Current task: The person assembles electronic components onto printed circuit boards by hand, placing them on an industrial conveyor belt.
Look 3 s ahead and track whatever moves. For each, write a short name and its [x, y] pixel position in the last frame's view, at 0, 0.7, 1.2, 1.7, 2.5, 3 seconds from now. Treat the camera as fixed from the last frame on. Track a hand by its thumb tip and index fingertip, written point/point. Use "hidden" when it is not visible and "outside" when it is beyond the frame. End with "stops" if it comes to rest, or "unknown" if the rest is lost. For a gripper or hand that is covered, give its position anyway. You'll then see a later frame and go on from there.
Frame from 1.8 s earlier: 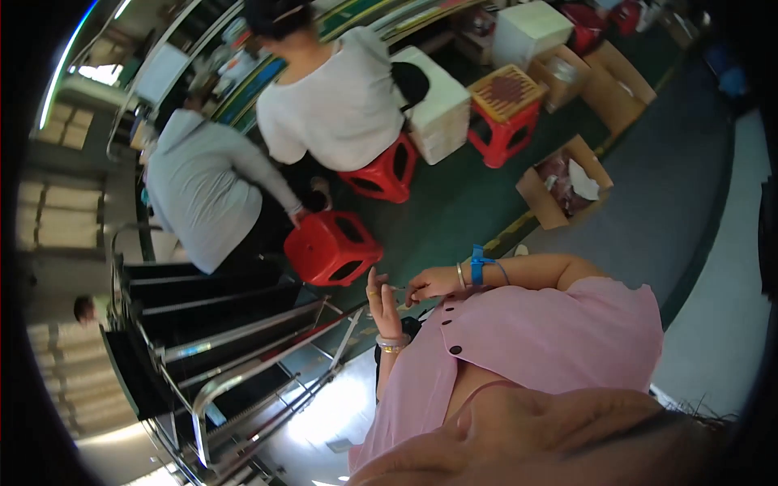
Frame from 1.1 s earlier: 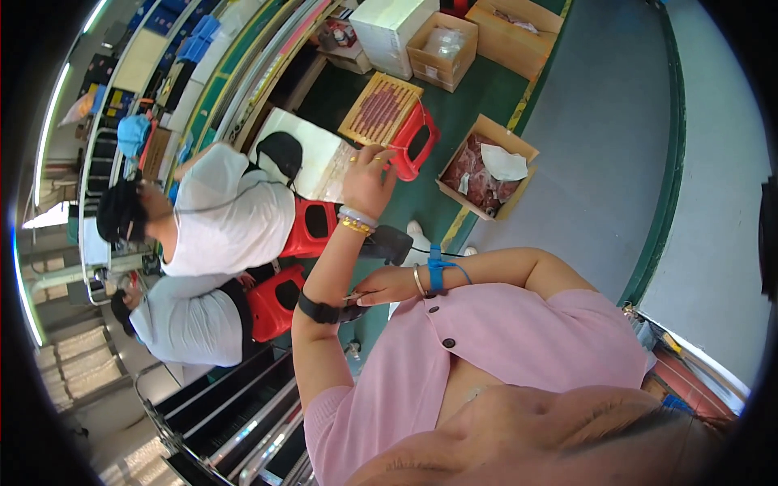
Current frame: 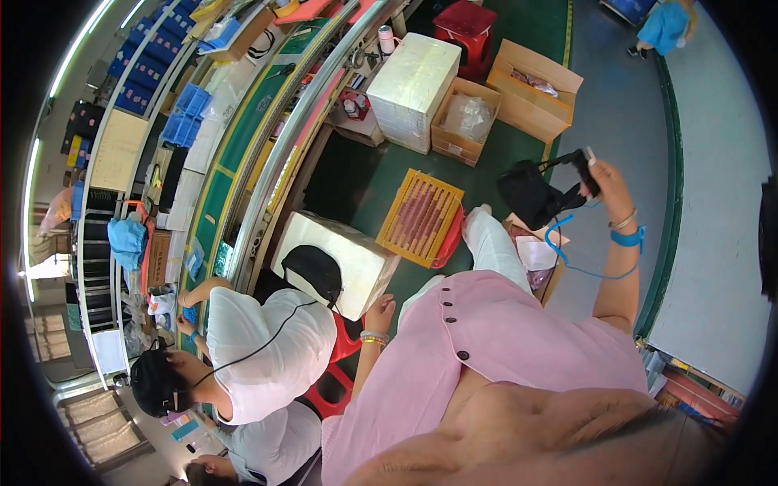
black waist bag: [530, 194] [505, 75] [442, 27] [418, 53] [417, 81] [424, 78]
left hand: [394, 303]/[392, 297] [446, 263]/[447, 265] [471, 289]/[464, 288] [373, 237]/[369, 235] [382, 116]/[378, 109] [397, 89]/[401, 95]
right hand: [592, 161]/[584, 177] [529, 52]/[530, 60] [429, 15]/[431, 22] [401, 104]/[403, 105] [372, 136]/[376, 141] [391, 114]/[393, 120]

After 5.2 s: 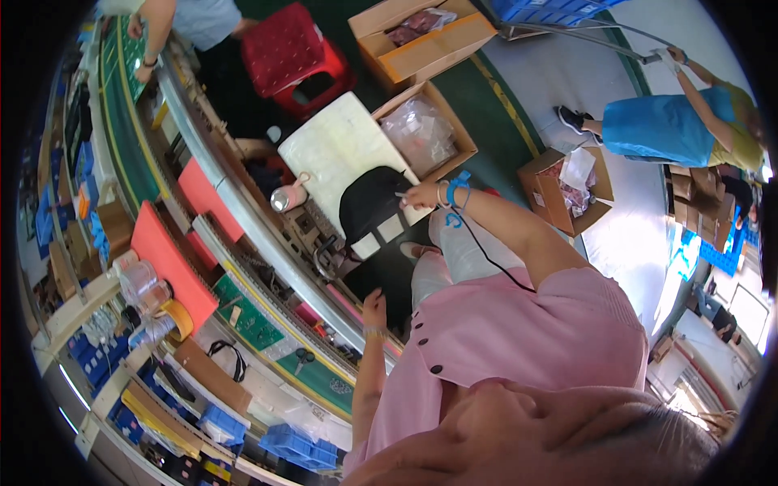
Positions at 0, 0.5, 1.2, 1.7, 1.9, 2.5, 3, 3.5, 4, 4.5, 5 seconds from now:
red stool with bamboo seat mat: [504, 216] [493, 224] [510, 242] [473, 240] [479, 220] [462, 216] hidden hidden hidden hidden hidden
left hand: [382, 294]/[378, 284] [375, 349]/[373, 337] [417, 368]/[398, 355] [422, 362]/[414, 354] [429, 364]/[421, 356] [429, 358]/[421, 345] [414, 361]/[391, 361] [411, 358]/[386, 369] [409, 393]/[402, 412] [403, 382]/[398, 399] [396, 383]/[392, 397]
right hand: [418, 196]/[417, 200] [508, 221]/[512, 215] [448, 276]/[446, 271] [453, 266]/[453, 262] [476, 248]/[473, 245] [429, 245]/[428, 237] [501, 144]/[506, 138] [310, 179]/[322, 169] [286, 191]/[299, 192] [286, 290]/[281, 298] [280, 329]/[278, 333]

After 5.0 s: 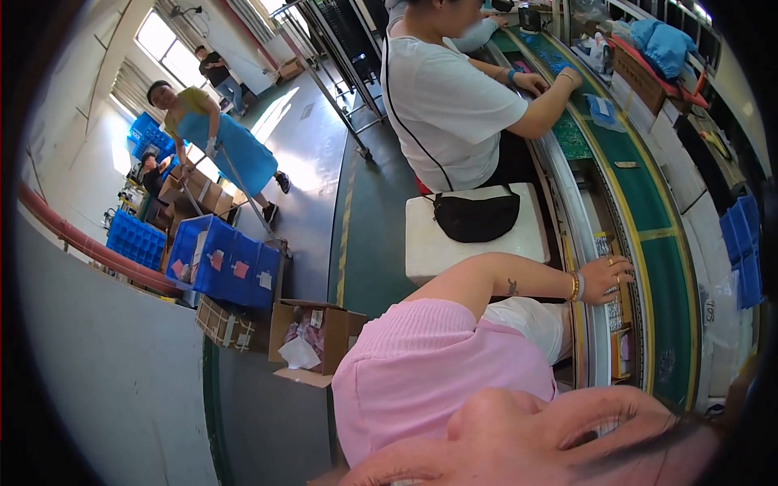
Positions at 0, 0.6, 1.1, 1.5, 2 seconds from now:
right hand: [678, 352]/[682, 348] [677, 397]/[678, 397] [647, 350]/[644, 357] [649, 401]/[646, 398] unknown

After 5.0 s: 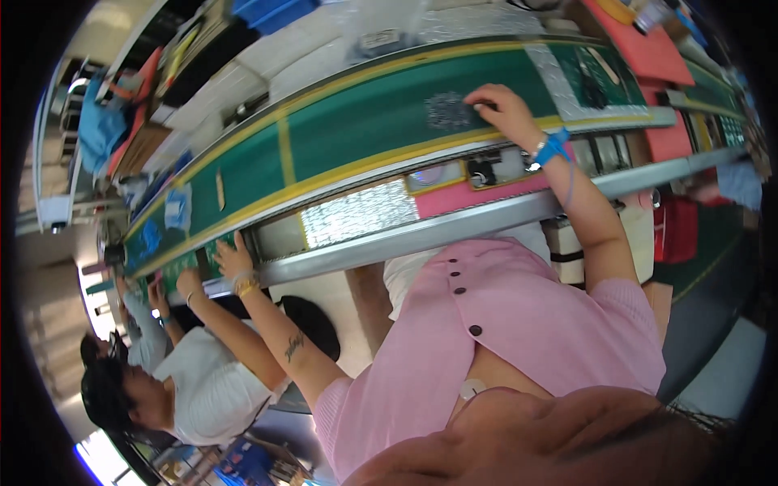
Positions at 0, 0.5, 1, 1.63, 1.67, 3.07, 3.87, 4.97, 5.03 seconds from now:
green circuit board: [224, 256] [386, 202] [463, 182] stops
left hand: [239, 233]/[218, 241] [416, 238]/[385, 197] [437, 133]/[431, 125] [416, 128]/[415, 122] [411, 128]/[411, 122] [418, 119]/[416, 116] [478, 168]/[481, 163] [416, 124]/[412, 116] [415, 123]/[410, 116]
right hand: [480, 110]/[471, 104] [461, 124]/[459, 116] [465, 119]/[465, 112] [608, 131]/[609, 131] [630, 148]/[629, 150] [475, 119]/[472, 114] [494, 105]/[489, 98] [502, 177]/[505, 172] [500, 183]/[501, 178]

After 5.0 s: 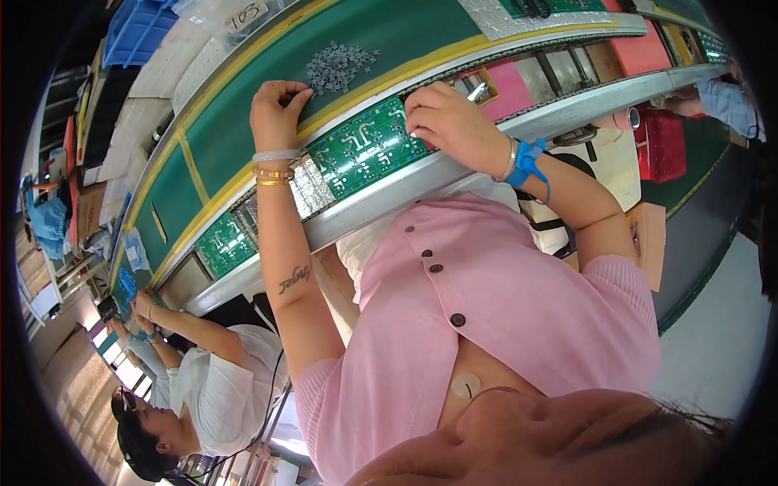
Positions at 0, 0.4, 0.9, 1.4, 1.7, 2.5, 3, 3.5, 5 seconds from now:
left hand: [307, 92]/[300, 87] [306, 91]/[300, 89] [313, 106]/[313, 100] [361, 129]/[357, 124] [367, 127]/[362, 122] [370, 135]/[365, 129] [319, 90]/[312, 85] [318, 93]/[311, 92] [308, 95]/[301, 91]
right hand: [417, 134]/[416, 128] [412, 135]/[410, 131] [411, 135]/[408, 131] [385, 49]/[381, 43] [384, 53]/[386, 47] [383, 48]/[379, 42] [392, 145]/[388, 139] [394, 147]/[391, 143] [370, 145]/[370, 139]

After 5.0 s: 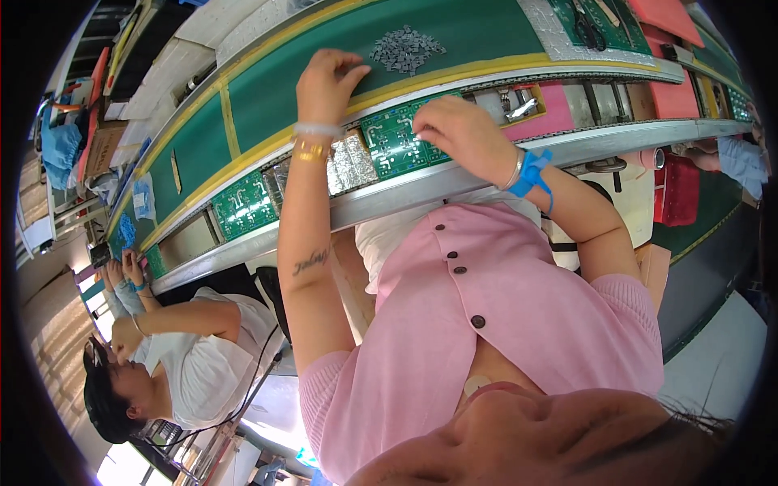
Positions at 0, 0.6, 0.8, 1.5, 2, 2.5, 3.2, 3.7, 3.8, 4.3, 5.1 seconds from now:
green circuit board: [412, 136] [412, 136] [412, 136] [412, 136] [412, 136] [412, 136] [412, 136] [412, 136] [412, 136] [412, 136] [522, 111]
green circuit board: [244, 205] [244, 205] [244, 205] [244, 205] [244, 205] [244, 205] [244, 205] [244, 205] [244, 205] [246, 203] [397, 141]
left hand: [369, 72]/[363, 66] [383, 62]/[377, 55] [376, 58]/[371, 52] [375, 137]/[371, 130] [377, 138]/[373, 131] [335, 124]/[334, 118] unknown
right hand: [425, 131]/[426, 125] [418, 145]/[417, 140] [418, 146]/[417, 141] [397, 72]/[395, 67] [393, 69]/[391, 62] [394, 151]/[393, 146] [395, 153]/[391, 146] [396, 153]/[392, 147] [395, 154]/[391, 148] [368, 210]/[347, 198] [479, 93]/[474, 82]

